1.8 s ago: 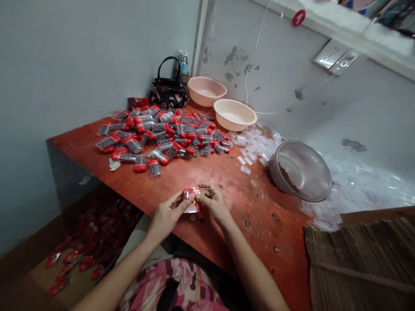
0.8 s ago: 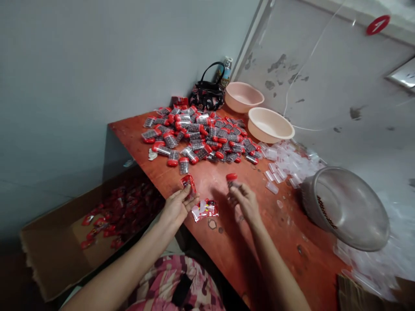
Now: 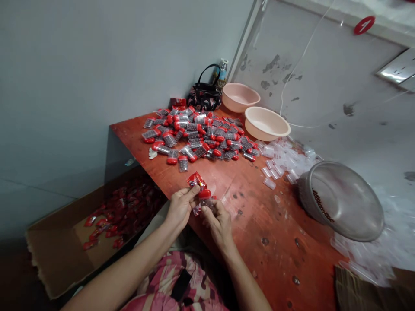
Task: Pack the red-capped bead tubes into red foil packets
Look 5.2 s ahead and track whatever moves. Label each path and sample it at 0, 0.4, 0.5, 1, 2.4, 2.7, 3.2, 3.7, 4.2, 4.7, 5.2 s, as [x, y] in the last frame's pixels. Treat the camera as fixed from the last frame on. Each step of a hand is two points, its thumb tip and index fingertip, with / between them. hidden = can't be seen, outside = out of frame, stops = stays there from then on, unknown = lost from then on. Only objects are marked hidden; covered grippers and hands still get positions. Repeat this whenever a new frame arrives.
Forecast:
red foil packet: [196, 182] [195, 182] [196, 183] [201, 184] [200, 191] [184, 190] hidden hidden hidden hidden hidden
red foil packet: [209, 203] [209, 203] [209, 203] [209, 203] [209, 203] [209, 203] [209, 203] [212, 199] [190, 201] [167, 187] [179, 185]
red-capped bead tube: [183, 163] [183, 163] [183, 163] [183, 163] [183, 163] [183, 163] [183, 163] [183, 163] [183, 163] [186, 173] [187, 203]
left hand: [199, 185]/[199, 188] [197, 184]/[199, 186] [199, 185]/[200, 187] [206, 192]/[206, 194] [201, 198]/[204, 204] [189, 200]/[193, 202] [205, 206]/[207, 194] [206, 202]/[210, 192] [186, 201]/[185, 209] [165, 188]/[164, 191] [179, 187]/[178, 190]
right hand: [206, 208]/[205, 206] [206, 208]/[207, 205] [207, 207]/[207, 204] [205, 208]/[206, 205] [206, 204]/[209, 198] [195, 202]/[198, 198] [226, 201]/[227, 199] [216, 198]/[220, 191] [186, 172]/[189, 176] [188, 178]/[190, 179] [188, 211]/[192, 209]

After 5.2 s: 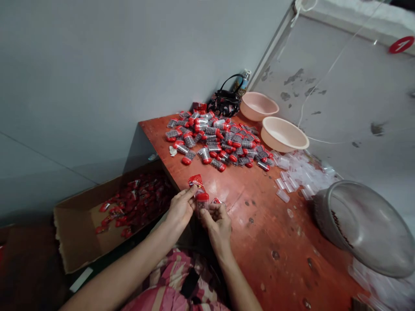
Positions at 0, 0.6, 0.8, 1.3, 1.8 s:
red foil packet: [196, 184] [206, 187] [206, 188] [208, 190] [205, 192]
left hand: [198, 186]/[197, 188] [208, 195]/[209, 198] [210, 196]/[210, 198] [212, 199]/[214, 201] [210, 200]/[211, 205]

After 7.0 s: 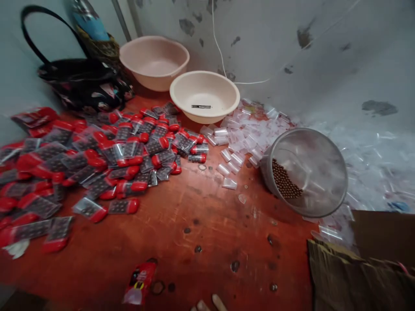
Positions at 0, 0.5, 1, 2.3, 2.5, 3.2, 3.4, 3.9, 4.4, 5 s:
red foil packet: [140, 282] [140, 282] [140, 282] [127, 289] [129, 279] [79, 308] outside outside [53, 301] [46, 301]
red-capped bead tube: [123, 206] [123, 206] [123, 206] [123, 206] [123, 206] [123, 206] [123, 206] [125, 206] [141, 216] [80, 308]

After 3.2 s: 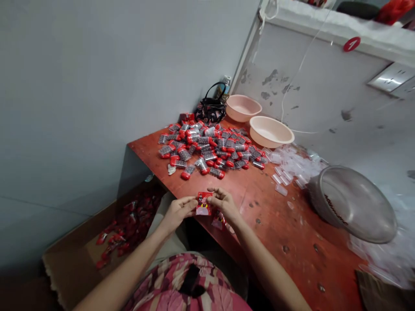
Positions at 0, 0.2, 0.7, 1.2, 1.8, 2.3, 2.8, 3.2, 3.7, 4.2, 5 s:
red foil packet: [204, 204] [198, 204] [191, 209] [185, 198] [188, 194] [189, 192] [194, 192] [196, 193] [196, 198] [183, 202] hidden
red foil packet: [219, 221] [219, 221] [219, 221] [219, 221] [219, 221] [219, 221] [219, 221] [219, 221] [219, 221] [219, 221] [216, 202]
red-capped bead tube: [217, 173] [217, 173] [217, 171] [221, 183] [200, 207] [203, 205] [200, 206] [200, 208] hidden hidden hidden
left hand: [196, 202]/[200, 198] [202, 205]/[204, 207] [193, 210]/[194, 213] [187, 198]/[188, 200] [189, 193]/[188, 194] [189, 192]/[190, 192] [198, 197]/[197, 197] [200, 201]/[202, 203] [201, 206]/[203, 210] [185, 210]/[190, 210] [207, 205]/[211, 200]
right hand: [208, 198]/[209, 190] [201, 202]/[202, 193] [218, 177]/[212, 172] [217, 184]/[224, 184] [201, 215]/[201, 210] [204, 212]/[205, 207] [201, 213]/[202, 208] [201, 212]/[203, 210] [202, 214]/[206, 210] [203, 214]/[206, 211] [219, 212]/[217, 199]

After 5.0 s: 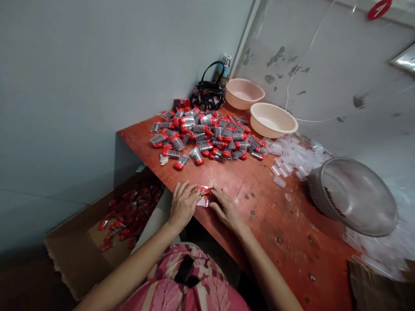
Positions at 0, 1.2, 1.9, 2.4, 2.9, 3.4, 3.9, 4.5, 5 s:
red foil packet: [204, 195] [164, 192] [172, 184] [179, 182] [182, 181] [182, 184] [184, 184] [182, 185] [186, 193]
red-capped bead tube: [196, 156] [199, 165] [192, 194] [194, 196] [194, 196] [192, 199] [193, 200] [191, 201] hidden
left hand: [199, 197]/[204, 191] [174, 189]/[173, 192] [179, 183]/[179, 183] [189, 188]/[189, 189] [189, 189]/[192, 191] [188, 192]/[191, 193] [190, 193]/[191, 194] [189, 192]/[191, 192] [193, 202]/[194, 208]
right hand: [212, 204]/[210, 190] [205, 161]/[204, 162] [196, 204]/[197, 203] [196, 206]/[197, 204] [196, 204]/[197, 202] [193, 206]/[195, 206] [194, 208]/[195, 206] [193, 209]/[194, 207] [189, 208]/[198, 206]

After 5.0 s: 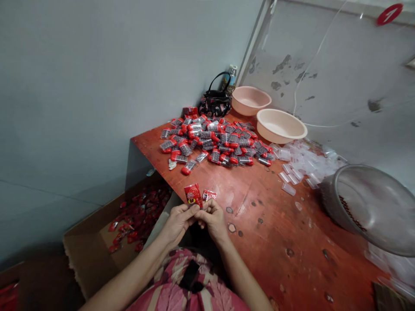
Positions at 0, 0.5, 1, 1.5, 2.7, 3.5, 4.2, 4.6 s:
red foil packet: [209, 196] [209, 196] [211, 200] [195, 196] [176, 186] [182, 183] [182, 185] [184, 186]
red-capped bead tube: [189, 167] [189, 167] [189, 167] [189, 167] [186, 203] [189, 199] [190, 200] hidden
left hand: [200, 206]/[201, 212] [179, 209]/[180, 202] [207, 201]/[212, 197] unknown
right hand: [196, 211]/[204, 210] [226, 200]/[228, 206] [221, 203]/[221, 206] [199, 190]/[201, 184] [189, 204]/[187, 202] [193, 203]/[191, 199] [194, 203]/[192, 202] [196, 203]/[194, 203]

